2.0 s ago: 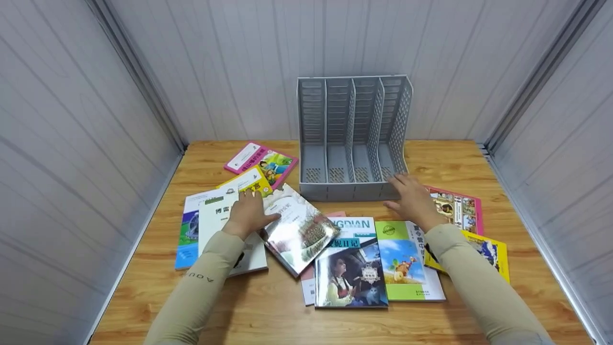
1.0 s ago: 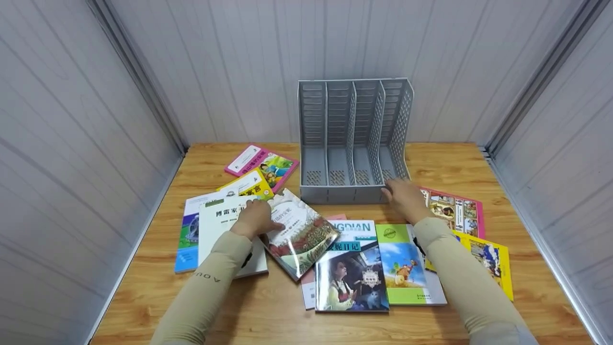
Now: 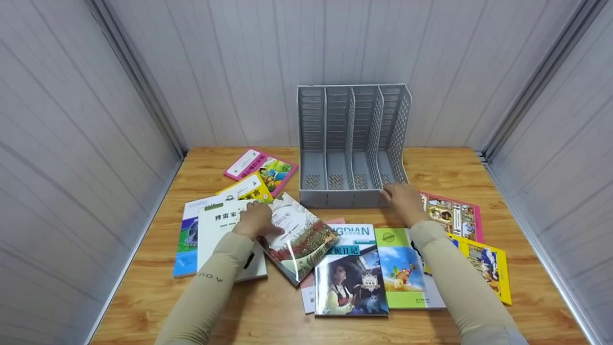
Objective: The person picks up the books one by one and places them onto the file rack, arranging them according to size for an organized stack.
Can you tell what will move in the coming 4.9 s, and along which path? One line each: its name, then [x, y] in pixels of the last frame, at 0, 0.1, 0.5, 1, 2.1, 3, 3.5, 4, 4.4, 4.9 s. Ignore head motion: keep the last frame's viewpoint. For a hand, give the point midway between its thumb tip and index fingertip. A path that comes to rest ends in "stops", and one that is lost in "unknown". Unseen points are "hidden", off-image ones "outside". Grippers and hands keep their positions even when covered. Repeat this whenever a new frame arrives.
book with floral illustrated cover and white oval title: [296, 237] [296, 238] [297, 239] [295, 239] [289, 236] [291, 232] [296, 222] [301, 211] [305, 207] [311, 199]
left hand: [272, 223] [272, 222] [269, 222] [269, 222] [266, 212] [264, 212] [269, 203] [273, 197] [275, 195] [281, 191]
right hand: [379, 191] [379, 192] [379, 193] [379, 192] [379, 191] [379, 190] [379, 191] [380, 183] [371, 180] [349, 195]

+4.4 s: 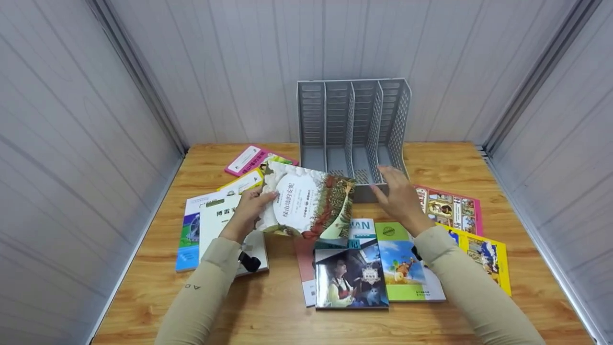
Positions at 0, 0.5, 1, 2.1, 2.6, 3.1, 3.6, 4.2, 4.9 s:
book with floral illustrated cover and white oval title: [306, 201] [311, 194] [320, 190] [330, 196] [333, 195] [330, 182] [355, 157] [354, 142] [341, 131]
left hand: [275, 190] [281, 186] [288, 181] [300, 187] [304, 185] [292, 179] [296, 186] [303, 187] [306, 188]
right hand: [371, 174] [349, 189] [327, 213] [334, 204] [337, 197] [345, 190] [359, 177] [351, 160] [336, 151]

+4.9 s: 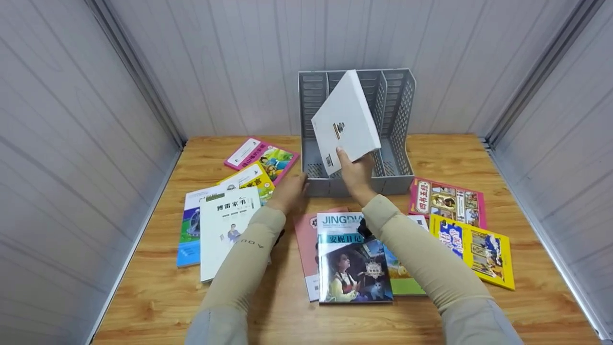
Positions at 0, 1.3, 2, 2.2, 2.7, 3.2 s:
book with floral illustrated cover and white oval title: [345, 124] [327, 133] stops
right hand: [339, 144] [322, 158] [324, 158] [323, 154] [323, 152] [342, 148]

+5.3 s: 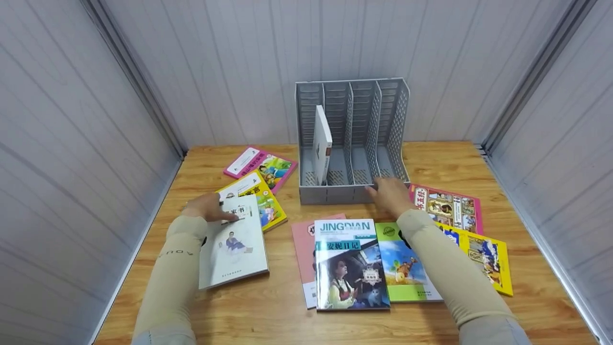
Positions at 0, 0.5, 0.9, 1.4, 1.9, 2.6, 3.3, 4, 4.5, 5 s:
white book with black Chinese title and seated figure: [233, 241] [233, 240] [235, 242] [234, 242] [237, 242] [238, 242] [239, 225] [251, 210] [271, 202] [290, 199]
left hand: [226, 212] [221, 213] [220, 223] [212, 215] [219, 208] [221, 209] [223, 198] [227, 191] [240, 186] [257, 187]

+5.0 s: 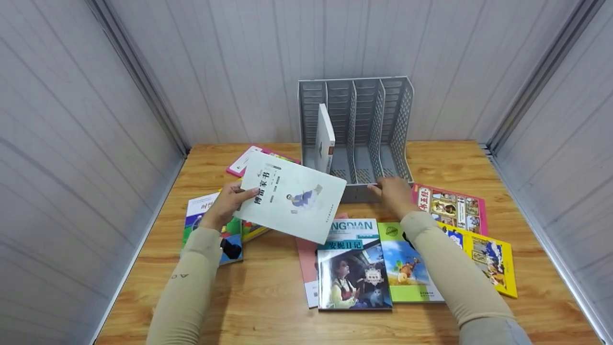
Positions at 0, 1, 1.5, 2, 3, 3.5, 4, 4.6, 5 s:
white book with black Chinese title and seated figure: [292, 197] [315, 190] [333, 185] [337, 181] [344, 195] [346, 200] [327, 186] [352, 157] [364, 154]
left hand: [259, 185] [281, 186] [298, 180] [301, 178] [306, 190] [307, 191] [294, 184] [297, 185] [304, 189]
right hand: [370, 187] [380, 154] [351, 169] [331, 199] [339, 196] [339, 196] [346, 192] [361, 173] [367, 170]

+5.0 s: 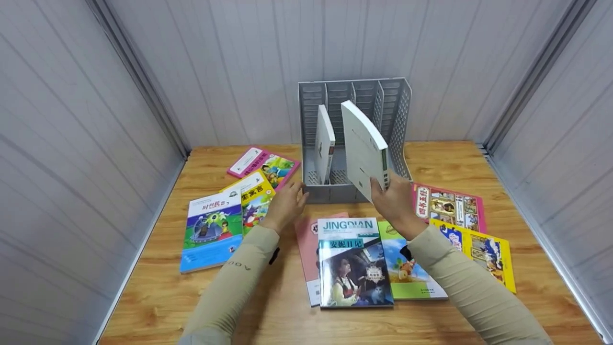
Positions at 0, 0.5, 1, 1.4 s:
white book with black Chinese title and seated figure: [364, 153] [365, 143] [355, 133] [345, 130]
right hand: [367, 169] [363, 154] [352, 144] [343, 141]

